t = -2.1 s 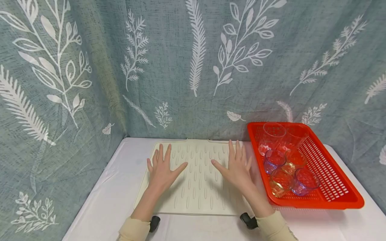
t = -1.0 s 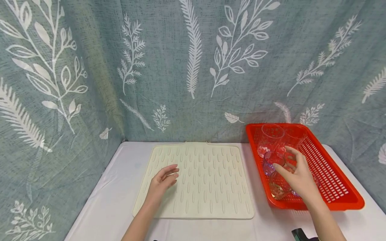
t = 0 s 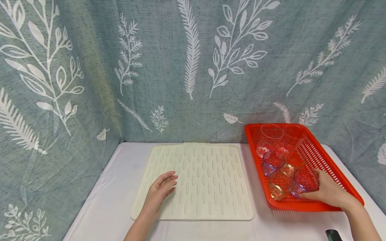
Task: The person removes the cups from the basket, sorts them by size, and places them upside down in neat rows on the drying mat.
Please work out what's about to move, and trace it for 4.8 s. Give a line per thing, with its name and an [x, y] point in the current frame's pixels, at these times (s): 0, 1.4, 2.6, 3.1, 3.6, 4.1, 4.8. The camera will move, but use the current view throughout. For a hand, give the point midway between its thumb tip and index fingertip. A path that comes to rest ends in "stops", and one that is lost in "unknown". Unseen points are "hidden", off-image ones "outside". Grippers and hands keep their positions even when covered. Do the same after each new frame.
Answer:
small blue glass cup: [303, 183] [302, 179] [292, 164] [269, 163] [238, 170] [219, 179] [211, 188]
left hand: [168, 174] [170, 176] [171, 177] [173, 177] [175, 178] [181, 177] [192, 180]
right hand: [291, 179] [291, 179] [282, 162] [257, 161] [228, 169] [211, 178] [203, 187]

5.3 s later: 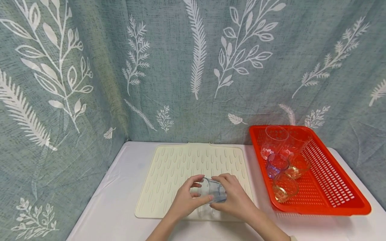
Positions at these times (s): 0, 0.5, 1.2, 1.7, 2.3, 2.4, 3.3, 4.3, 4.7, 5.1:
small blue glass cup: [213, 191] [213, 190] [208, 185] [207, 186] [204, 182] [204, 182] [195, 172] [175, 156] stops
left hand: [201, 182] [197, 181] [189, 177] [188, 178] [154, 166] [149, 164] [145, 167] stops
right hand: [203, 189] [203, 186] [205, 182] [204, 183] [201, 177] [201, 177] [191, 166] [168, 150] stops

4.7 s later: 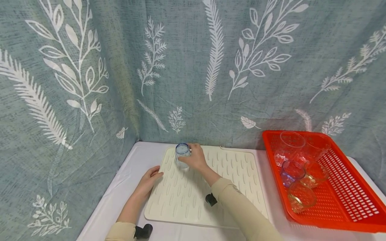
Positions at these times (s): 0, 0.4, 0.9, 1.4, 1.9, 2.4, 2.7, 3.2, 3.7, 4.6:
small green glass cup: [301, 198] [301, 198] [301, 198] [301, 198] [301, 198] [301, 198] [301, 198] [301, 198] [301, 198] [303, 189]
right hand: [176, 150] [178, 149] [187, 151] unknown

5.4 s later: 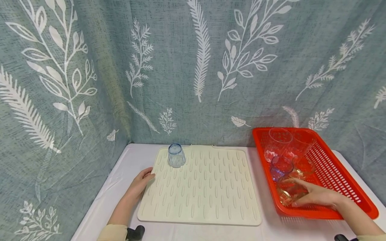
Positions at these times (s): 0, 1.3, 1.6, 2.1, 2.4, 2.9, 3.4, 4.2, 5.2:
small green glass cup: [290, 192] [291, 176] [285, 170] [265, 165] [247, 169] [230, 179] [223, 185] [216, 191] [215, 182]
left hand: [147, 170] [147, 169] [147, 170] [147, 169] [147, 169] [150, 168] [190, 172] [211, 185] [197, 172]
right hand: [277, 190] [282, 172] [274, 168] [253, 163] [236, 167] [220, 177] [215, 184] [208, 191] [214, 180]

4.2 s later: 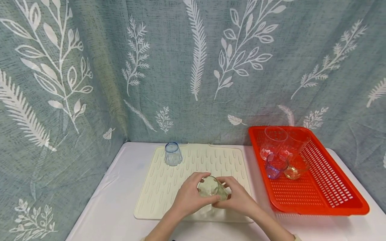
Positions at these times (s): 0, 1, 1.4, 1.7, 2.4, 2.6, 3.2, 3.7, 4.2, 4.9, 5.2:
small green glass cup: [212, 189] [212, 180] [210, 181] [208, 178] [201, 157] [199, 156] [195, 155] stops
left hand: [207, 183] [193, 170] [192, 172] [182, 170] [144, 170] stops
right hand: [205, 189] [210, 178] [210, 178] [208, 174] [198, 152] [196, 149] [189, 148] [185, 148] [186, 149] [199, 152] [209, 154]

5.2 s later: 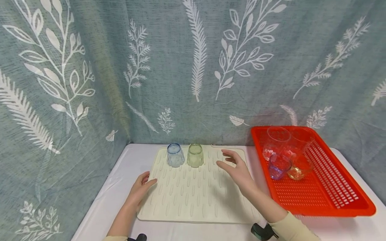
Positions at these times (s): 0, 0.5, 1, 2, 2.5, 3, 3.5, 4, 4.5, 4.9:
small yellow-green glass cup: [300, 168] [300, 168] [300, 168] [300, 168] [300, 170] [301, 171] [301, 171] [302, 171] [308, 164] [309, 163]
right hand: [211, 155] [240, 160] [273, 163] [292, 165] unknown

